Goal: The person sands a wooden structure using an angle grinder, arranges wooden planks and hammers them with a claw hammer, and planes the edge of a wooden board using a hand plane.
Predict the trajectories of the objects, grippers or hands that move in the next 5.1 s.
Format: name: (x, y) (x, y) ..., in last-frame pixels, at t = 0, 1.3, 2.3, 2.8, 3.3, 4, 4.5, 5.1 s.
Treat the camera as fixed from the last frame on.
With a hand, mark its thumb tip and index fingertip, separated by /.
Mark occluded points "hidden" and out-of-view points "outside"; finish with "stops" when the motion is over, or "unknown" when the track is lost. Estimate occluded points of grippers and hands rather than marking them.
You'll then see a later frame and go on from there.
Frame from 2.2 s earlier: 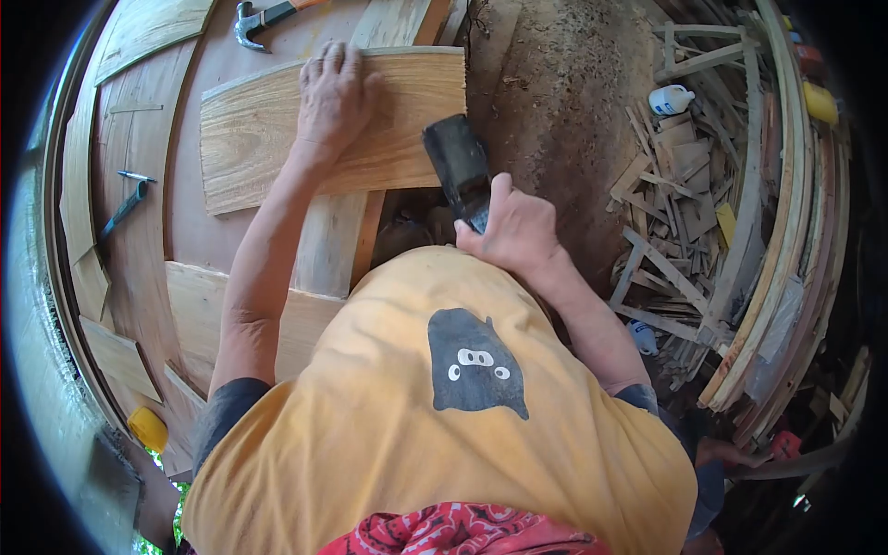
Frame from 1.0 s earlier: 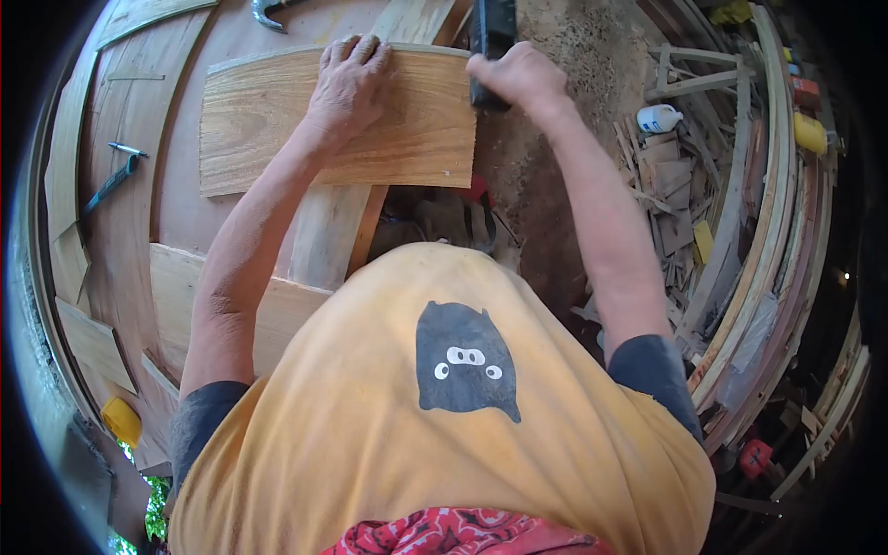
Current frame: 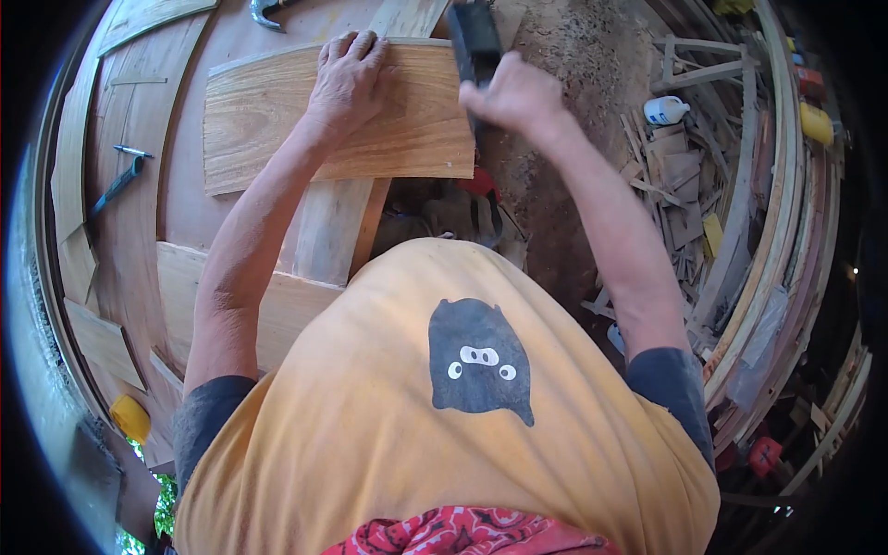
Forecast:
wide wood-grain board: (337, 112) (356, 108) (353, 84) (347, 77) (345, 82) (341, 109) (352, 69) (319, 77)
black wooden hand plane: (476, 53) (546, 175) (583, 201) (541, 126) (524, 104) (494, 93) (531, 163) (516, 161)
left hand: (391, 70)/(385, 39) (397, 158)/(431, 114) (401, 118)/(433, 82) (400, 120)/(427, 77) (396, 132)/(427, 88) (397, 167)/(425, 109) (442, 27)/outside (411, 11)/outside
right hand: (466, 91)/(513, 77) (556, 164)/(528, 156) (573, 178)/(531, 196) (544, 122)/(501, 142) (532, 81)/(484, 100) (497, 76)/(475, 89) (544, 155)/(513, 163) (533, 148)/(503, 156)

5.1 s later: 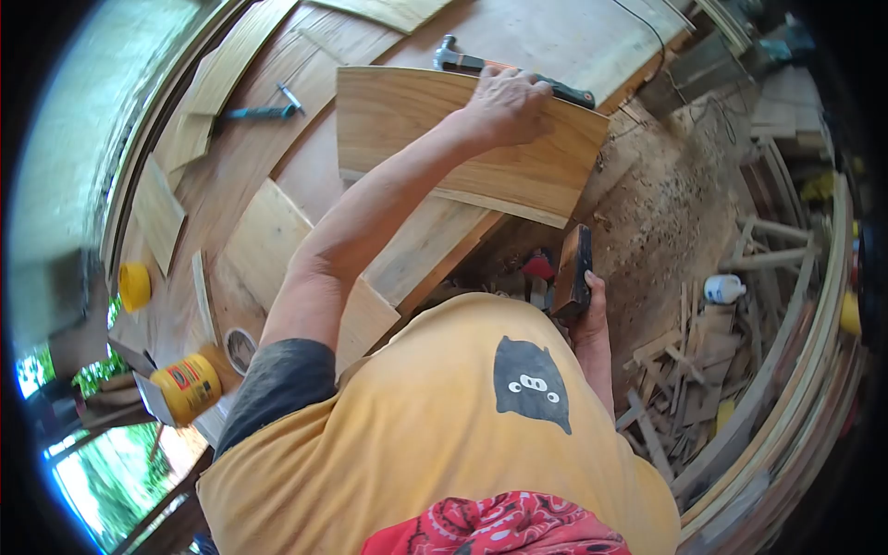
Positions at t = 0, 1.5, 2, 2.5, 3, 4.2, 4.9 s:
wide wood-grain board: (465, 142) (377, 186) (387, 220) (380, 216) (379, 221) (358, 227) (367, 218)
black wooden hand plane: (573, 273) (614, 214) (604, 95) (543, 40) (535, 31) stops
left hand: (546, 127)/(540, 94) (285, 138)/(283, 161) (449, 189)/(409, 176) (439, 182)/(408, 165) (494, 277)/(452, 253) (426, 254)/(412, 244) (426, 316)/(425, 323)
right hand: (590, 270)/(565, 268) (632, 218)/(607, 219) (614, 89)/(612, 105) (543, 49)/(564, 42) (462, 117)/(466, 88) (323, 186)/(302, 158) (421, 67)/(419, 32)

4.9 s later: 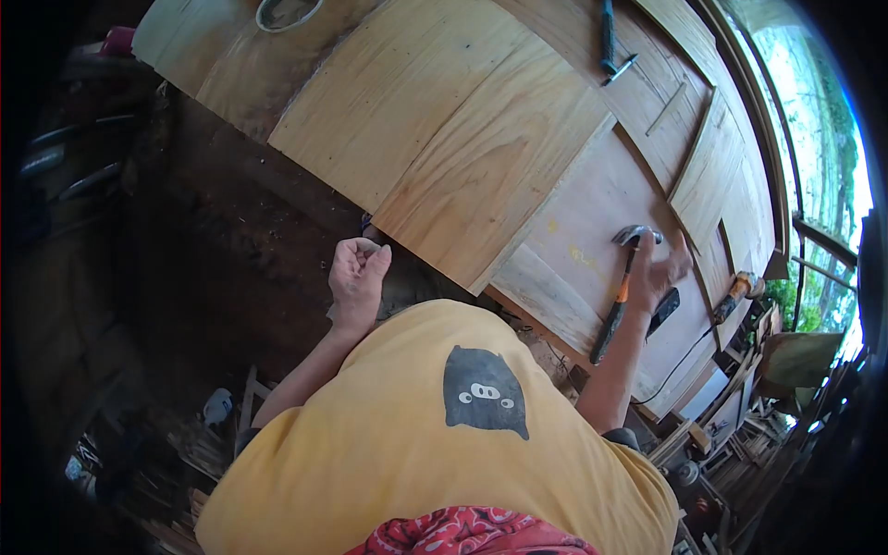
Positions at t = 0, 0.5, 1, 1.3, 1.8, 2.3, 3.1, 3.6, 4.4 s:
wide wood-grain board: (493, 169) (531, 187) (602, 230) (606, 250) (605, 265) (597, 264) (600, 266) (608, 265) (613, 255)
black wooden hand plane: (663, 308) (649, 316) (649, 322) (634, 358) (559, 398) (571, 382) (631, 318) (671, 286) (709, 220)
left hand: (386, 253)/(376, 249) (461, 275)/(459, 257) (536, 333)/(571, 297) (535, 335)/(570, 294) (553, 373)/(595, 321) (551, 362)/(590, 322) (546, 365)/(595, 321) (545, 355)/(588, 303) (536, 357)/(582, 303)
right hand: (646, 232)/(679, 234) (635, 321)/(652, 330) (649, 327)/(641, 327) (623, 384)/(623, 376) (518, 430)/(554, 433) (529, 418)/(556, 421) (595, 364)/(622, 360) (661, 296)/(669, 302) (693, 236)/(690, 262)

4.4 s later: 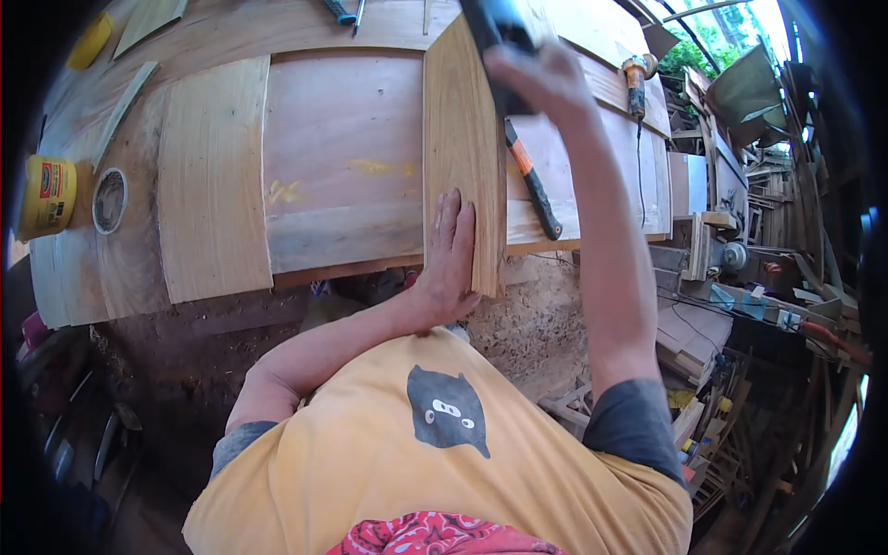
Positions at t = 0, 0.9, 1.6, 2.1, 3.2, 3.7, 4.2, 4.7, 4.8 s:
black wooden hand plane: (502, 42) outside (496, 299) (490, 273) outside outside (579, 155) stops
left hand: (481, 279)/(466, 206) (485, 272)/(465, 206) (486, 275)/(465, 209) (491, 283)/(502, 226) (495, 271)/(478, 207) (498, 269)/(485, 207) (486, 290)/(457, 206) (474, 280)/(445, 206) (468, 278)/(438, 204)
right hand: (489, 66)/(521, 88) (484, 7)/(514, 24) (498, 352)/(528, 331) (490, 335)/(526, 303) outside outside/(539, 7) (573, 159)/(587, 170) (529, 189)/(532, 179) (516, 191)/(507, 183)

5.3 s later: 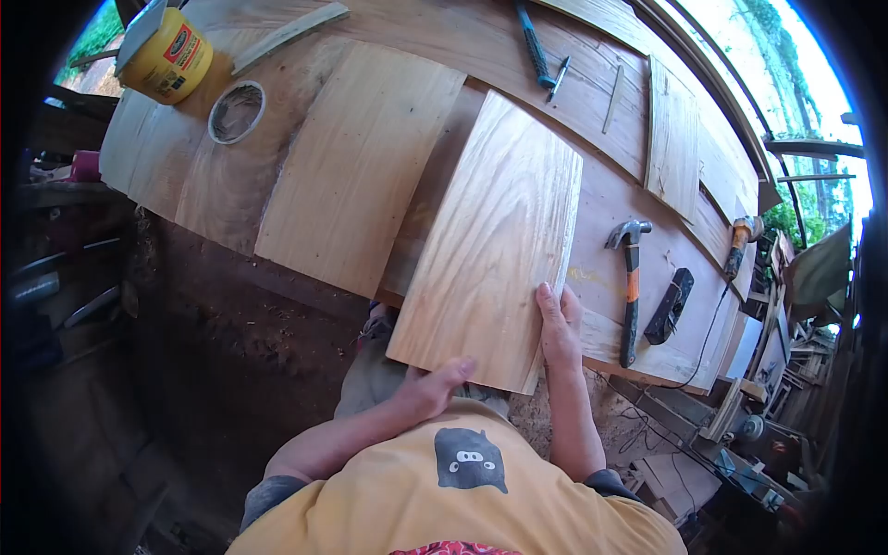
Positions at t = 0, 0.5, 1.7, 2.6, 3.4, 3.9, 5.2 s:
wide wood-grain board: (488, 243) (478, 224) (483, 220) (504, 196) (502, 186) hidden (510, 177)
claw hammer with orange and black handle: (633, 286) (633, 286) (633, 286) (597, 204) (537, 156) (581, 198) (602, 240)
left hand: (468, 362)/(475, 357) (429, 317)/(448, 337) (514, 199)/(493, 153) (507, 197)/(485, 141) (510, 196)/(481, 140) unknown
right hand: (546, 282)/(534, 283) (533, 212)/(555, 219) (571, 210)/(594, 193) (594, 197)/(595, 190) (533, 133)/(528, 144) (580, 176)/(575, 193) (608, 232)/(612, 224)

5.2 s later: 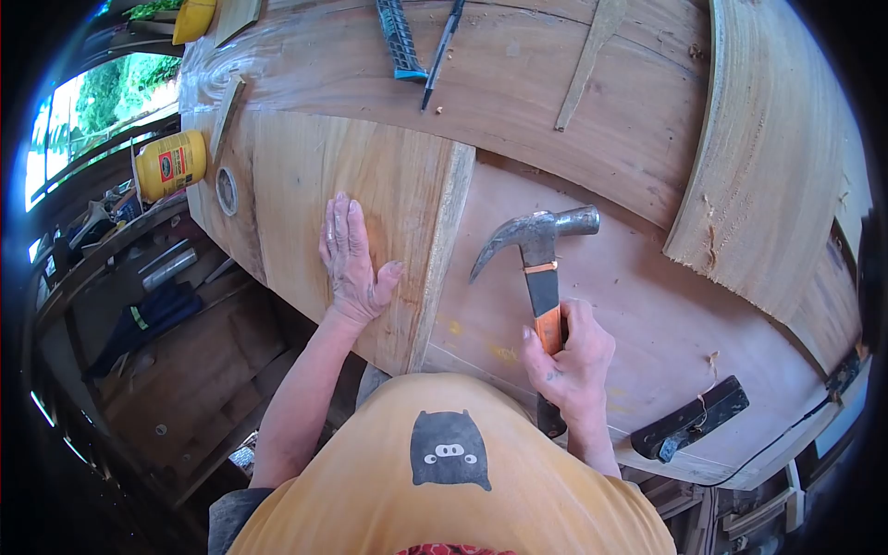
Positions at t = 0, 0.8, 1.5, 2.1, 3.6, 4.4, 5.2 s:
wide wood-grain board: (388, 243) (377, 279) (365, 281) (366, 282) (388, 274) (380, 279) (348, 308)
black wooden hand plane: (690, 419) (690, 419) (690, 419) (690, 419) (689, 426) (690, 422) (674, 431)
claw hammer with orange and black handle: (548, 326) (508, 361) (338, 214) (405, 242) (602, 388) stops
left hand: (400, 262)/(350, 204) (397, 261)/(346, 208) (392, 269)/(345, 211) (392, 262)/(345, 207) (400, 257)/(347, 205) (458, 220)/(448, 153) (434, 197)/(420, 172)
right hand: (532, 332)/(552, 317) (502, 339)/(514, 325) (316, 179)/(357, 172) (374, 215)/(420, 213) (690, 414)/(725, 429) (698, 407)/(733, 421) (673, 424)/(711, 435)

